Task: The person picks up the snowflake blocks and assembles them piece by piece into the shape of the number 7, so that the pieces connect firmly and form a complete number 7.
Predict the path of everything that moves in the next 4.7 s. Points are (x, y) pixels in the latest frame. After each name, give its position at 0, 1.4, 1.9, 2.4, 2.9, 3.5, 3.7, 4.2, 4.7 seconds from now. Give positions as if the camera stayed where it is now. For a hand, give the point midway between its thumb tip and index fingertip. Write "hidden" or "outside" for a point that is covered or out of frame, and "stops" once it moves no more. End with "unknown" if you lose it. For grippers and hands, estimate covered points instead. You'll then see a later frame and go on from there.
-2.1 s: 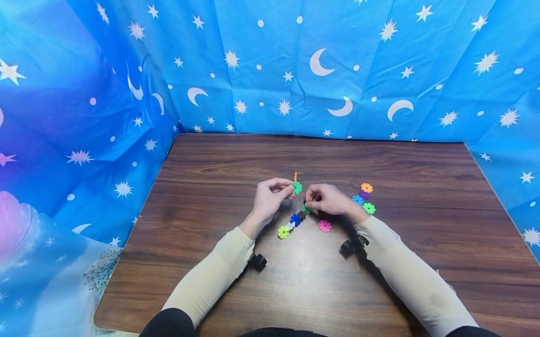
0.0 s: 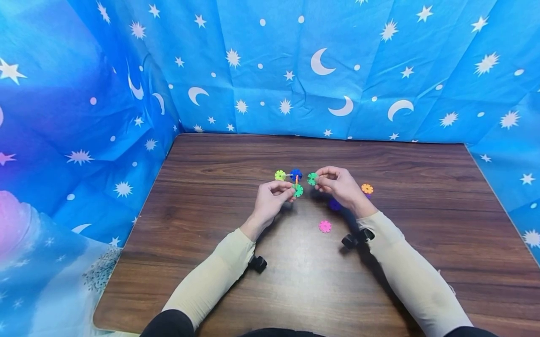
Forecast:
yellow, white, blue, brown and green snowflake block chain: (296, 175) (304, 149) (304, 151) (300, 153) (298, 156) (302, 155) (301, 156) (293, 152) (291, 156)
right hand: (318, 178) (315, 166) (312, 167) (310, 170) (307, 175) (311, 173) (314, 171) (331, 169) (346, 169)

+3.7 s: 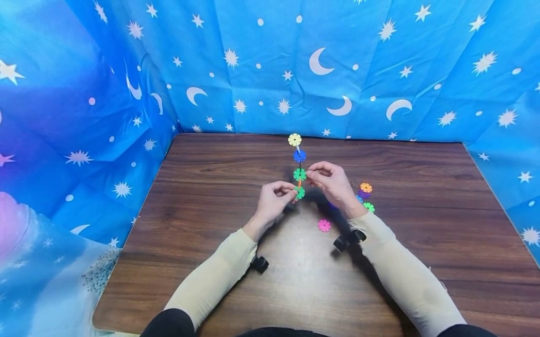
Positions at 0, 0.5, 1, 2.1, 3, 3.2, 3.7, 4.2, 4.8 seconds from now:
green and orange snowflake block pair: (300, 191) (294, 186) (292, 190) (290, 193) (287, 201) (285, 203) (282, 209) (282, 210) (279, 222)
yellow, white, blue, brown and green snowflake block chain: (300, 156) (291, 153) (289, 156) (274, 161) (282, 167) (283, 171) (281, 179) (282, 184) (286, 194)
orange snowflake block: (366, 188) (366, 188) hidden (364, 188) (365, 186) (364, 187) (364, 187) (363, 188) (352, 180)
left hand: (301, 191) (295, 188) (292, 190) (285, 178) (287, 170) (287, 171) (288, 169) (285, 170) (291, 176)
right hand: (312, 171) (329, 170) (344, 170) (366, 175) (367, 183) (368, 185) (367, 186) (367, 186) (357, 177)

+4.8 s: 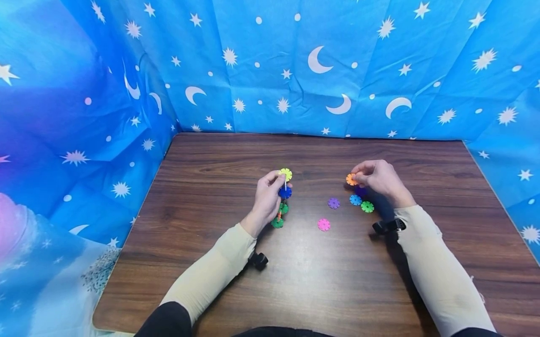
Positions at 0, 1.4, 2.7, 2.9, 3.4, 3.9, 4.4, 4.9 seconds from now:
green and orange snowflake block pair: (278, 221) (275, 223) (275, 224) (275, 224) (279, 232) stops
orange snowflake block: (352, 179) (310, 165) (299, 170) stops
left hand: (290, 175) (295, 179) (299, 181) stops
right hand: (357, 176) (316, 162) (304, 166) (304, 166) (302, 171) (302, 170) (304, 169) (311, 165)

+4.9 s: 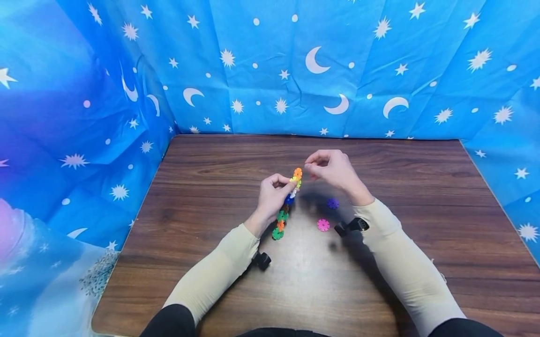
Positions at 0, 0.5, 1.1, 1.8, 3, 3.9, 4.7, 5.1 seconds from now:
purple snowflake block: (333, 203) (333, 203) (333, 203) (332, 202) (323, 188) (308, 166) (299, 166) (300, 170)
right hand: (309, 166) (321, 167) (330, 177) (332, 202) (325, 185) (314, 164) (306, 163) (307, 167)

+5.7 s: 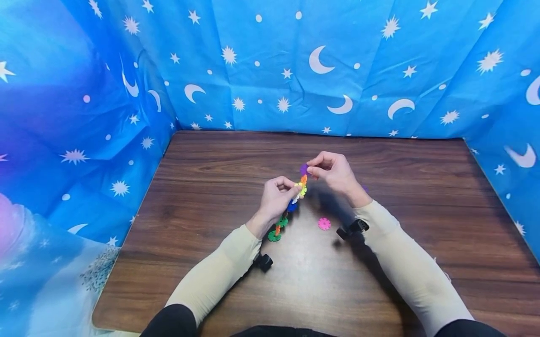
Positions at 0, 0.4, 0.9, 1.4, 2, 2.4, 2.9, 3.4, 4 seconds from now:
orange snowflake block: (304, 180) (304, 185) (303, 185) (302, 183) (295, 179) stops
purple snowflake block: (305, 169) (305, 175) (305, 175) (306, 174) (297, 171) (295, 171) stops
right hand: (310, 167) (312, 173) (310, 173) (319, 171) (337, 168) (347, 169) (356, 173) (357, 180) (356, 181)

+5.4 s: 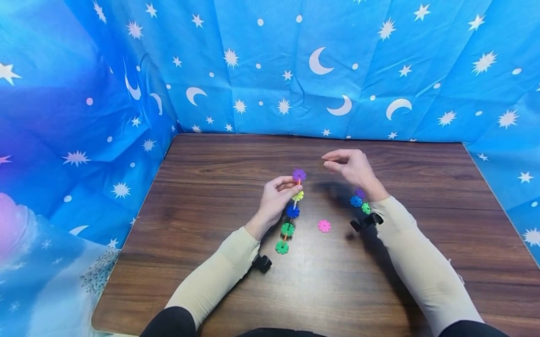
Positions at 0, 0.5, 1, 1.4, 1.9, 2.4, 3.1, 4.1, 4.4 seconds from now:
brown snowflake block: (325, 165) (314, 163) (307, 165) (305, 167) (305, 170) (306, 173) (306, 174) (301, 171) (300, 169)
right hand: (327, 161) (317, 160) (312, 160) (310, 161) (309, 164) (310, 168) (311, 169) (324, 168) (332, 170)

